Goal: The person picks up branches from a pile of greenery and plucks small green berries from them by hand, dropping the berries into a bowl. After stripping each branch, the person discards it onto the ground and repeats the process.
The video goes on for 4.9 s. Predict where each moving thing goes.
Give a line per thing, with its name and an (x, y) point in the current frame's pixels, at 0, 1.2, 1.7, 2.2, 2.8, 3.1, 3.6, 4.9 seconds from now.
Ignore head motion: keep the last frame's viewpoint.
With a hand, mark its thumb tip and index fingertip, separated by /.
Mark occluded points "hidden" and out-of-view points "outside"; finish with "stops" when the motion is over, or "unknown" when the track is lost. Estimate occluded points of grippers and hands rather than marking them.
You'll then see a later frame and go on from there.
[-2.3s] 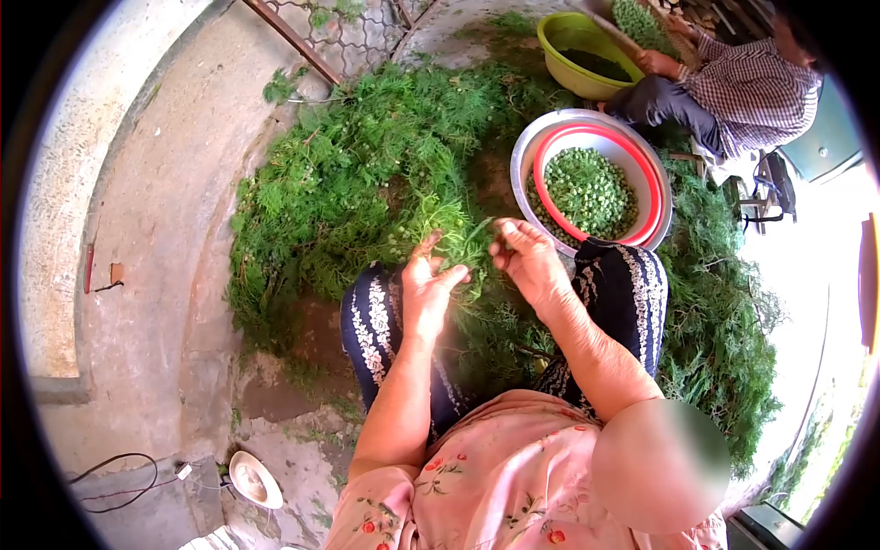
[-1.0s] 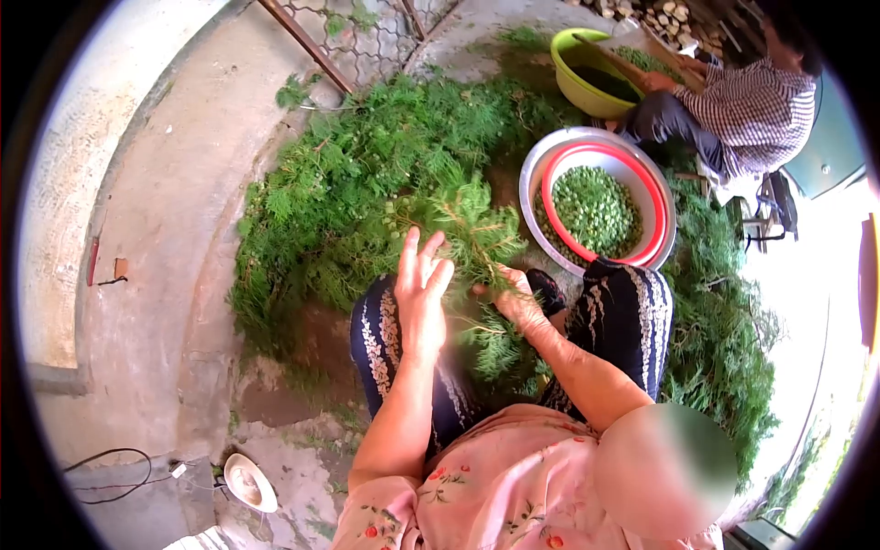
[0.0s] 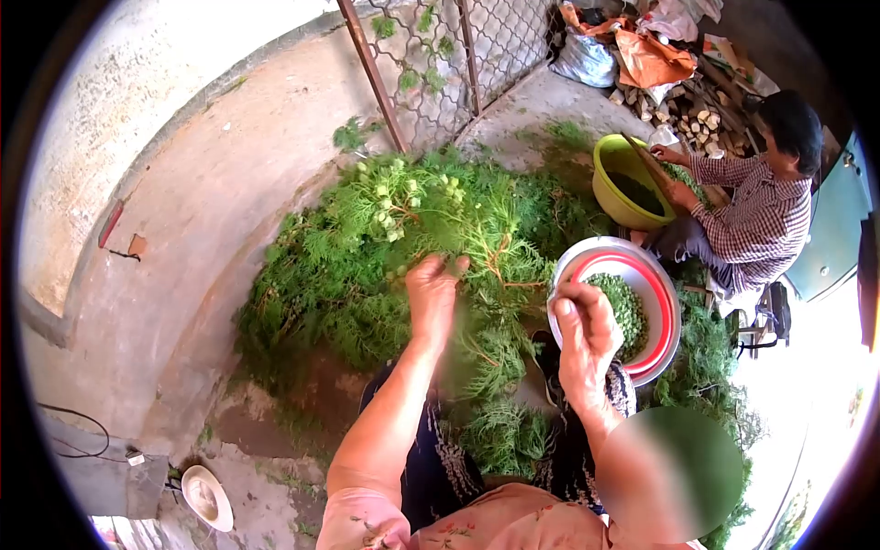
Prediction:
cypress branch with green berries: (457, 247) (483, 215) (485, 213) (491, 214) (498, 216) (487, 220) (475, 229) (485, 225)
left hand: (466, 257)/(464, 252) (495, 240)/(494, 232) (499, 235)/(499, 239) (496, 225)/(503, 233) (514, 241)/(513, 235) (520, 245)/(516, 242) (513, 251)/(508, 242) (513, 240)/(505, 247)
right hand: (560, 306)/(563, 287) (524, 234)/(521, 228) (523, 229)/(518, 225) (541, 229)/(533, 220) (528, 234)/(533, 224) (519, 238)/(523, 229) (560, 206)/(554, 209) (576, 213)/(569, 211)

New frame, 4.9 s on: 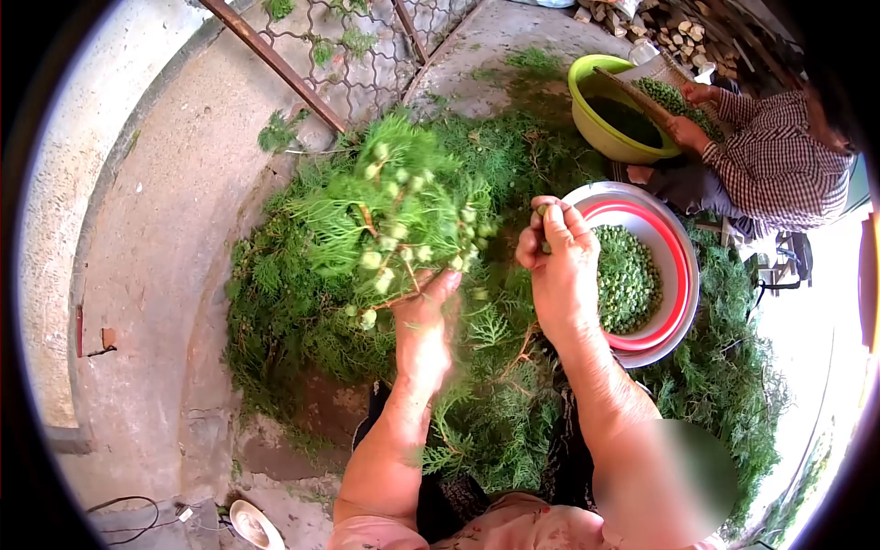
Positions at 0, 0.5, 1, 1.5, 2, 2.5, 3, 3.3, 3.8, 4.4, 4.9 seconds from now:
cypress branch with green berries: (410, 254) (405, 262) (405, 264) (412, 262) (408, 263) (423, 256) stops
handful of small green berries: (542, 224) (522, 238) (501, 251) (484, 262) (490, 252) (507, 274) (517, 275) (522, 275) (517, 257) (504, 282) (502, 286)
left hand: (455, 270)/(447, 279) (435, 272)/(435, 267) (432, 265)/(436, 262) (450, 276)/(450, 265) (428, 281)/(440, 268) (459, 273)/(465, 266) (463, 265)/(488, 271) (462, 276)/(472, 276) (463, 268)/(468, 264) (460, 259)/(474, 262) (462, 267)/(470, 262)
right hand: (549, 206)/(536, 203) (467, 257)/(473, 259) (505, 229)/(494, 227) (450, 272)/(472, 252) (487, 241)/(480, 236) (494, 236)/(484, 238) (519, 232)/(500, 255) (543, 233)/(519, 255) (484, 245)/(491, 241) (503, 235)/(493, 244) (496, 238)/(490, 250)

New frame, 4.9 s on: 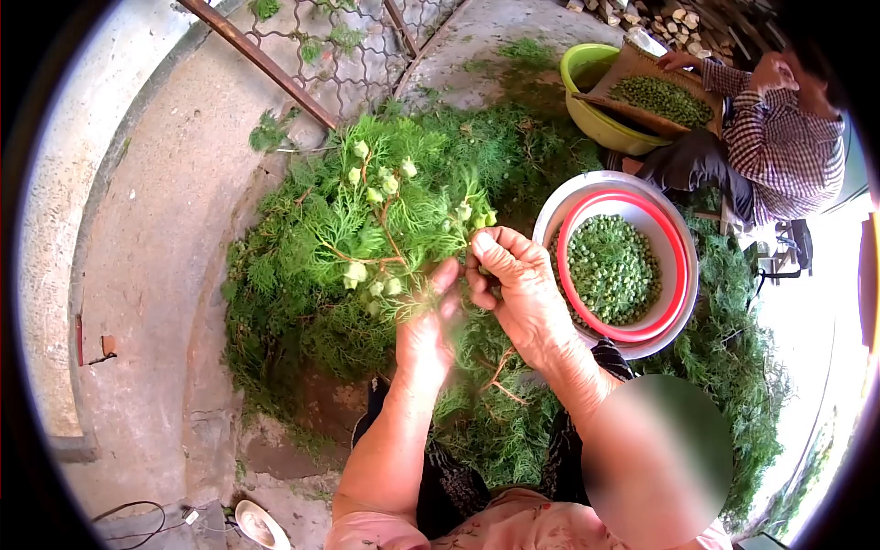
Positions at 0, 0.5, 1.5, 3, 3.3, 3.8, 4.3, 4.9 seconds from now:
cypress branch with green berries: (410, 256) (416, 261) (438, 251) (427, 260) (422, 260) (418, 263) (432, 263) (442, 266)
handful of small green berries: (490, 282) (636, 239) hidden hidden hidden hidden hidden hidden
left hand: (448, 263)/(457, 257) (437, 276)/(442, 255) (445, 269)/(469, 253) (450, 268)/(462, 263) (454, 269)/(466, 263) (453, 272)/(461, 276) (464, 282)/(483, 293) (469, 301)/(477, 276)
right hand: (481, 233)/(476, 245) (645, 217)/(640, 214) (508, 226)/(506, 196) (463, 258)/(457, 239) (469, 238)/(469, 231) (516, 195)/(506, 201) (478, 239)/(468, 239) (482, 253)/(481, 245)

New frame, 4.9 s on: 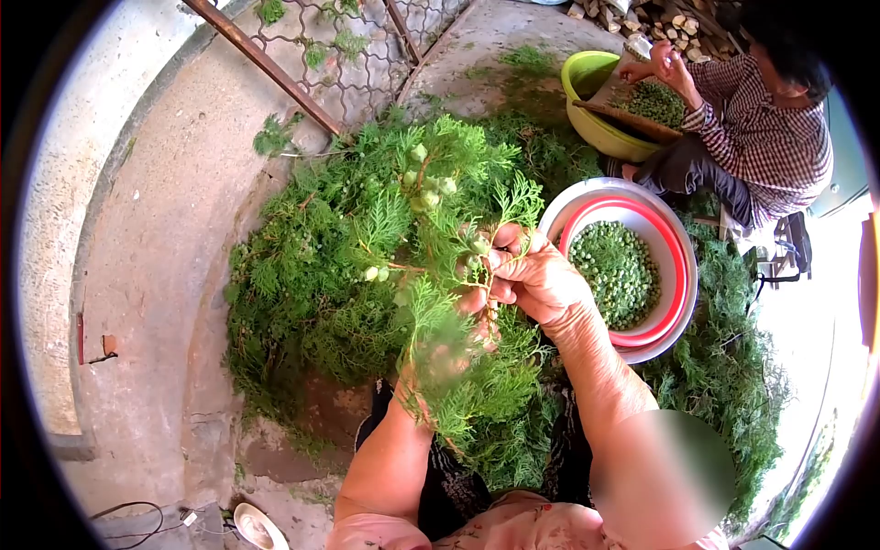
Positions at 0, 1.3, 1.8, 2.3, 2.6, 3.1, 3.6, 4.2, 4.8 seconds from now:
handful of small green berries: hidden hidden (497, 260) (515, 247) (526, 239) (544, 226) (582, 227) (612, 229) hidden
left hand: (473, 304)/(481, 280) (472, 285)/(478, 277) (463, 305)/(473, 282) (444, 283)/(458, 270) (449, 283)/(469, 271) (447, 288)/(474, 280) (475, 291)/(477, 281) (460, 296)/(470, 283) (472, 286)/(459, 254)
right hand: (486, 256)/(485, 248) (482, 234)/(465, 233) (496, 230)/(492, 230) (516, 205)/(515, 195) (481, 235)/(487, 216) (548, 188)/(537, 192) (492, 234)/(497, 232) (620, 206)/(616, 208) (665, 196)/(667, 183)

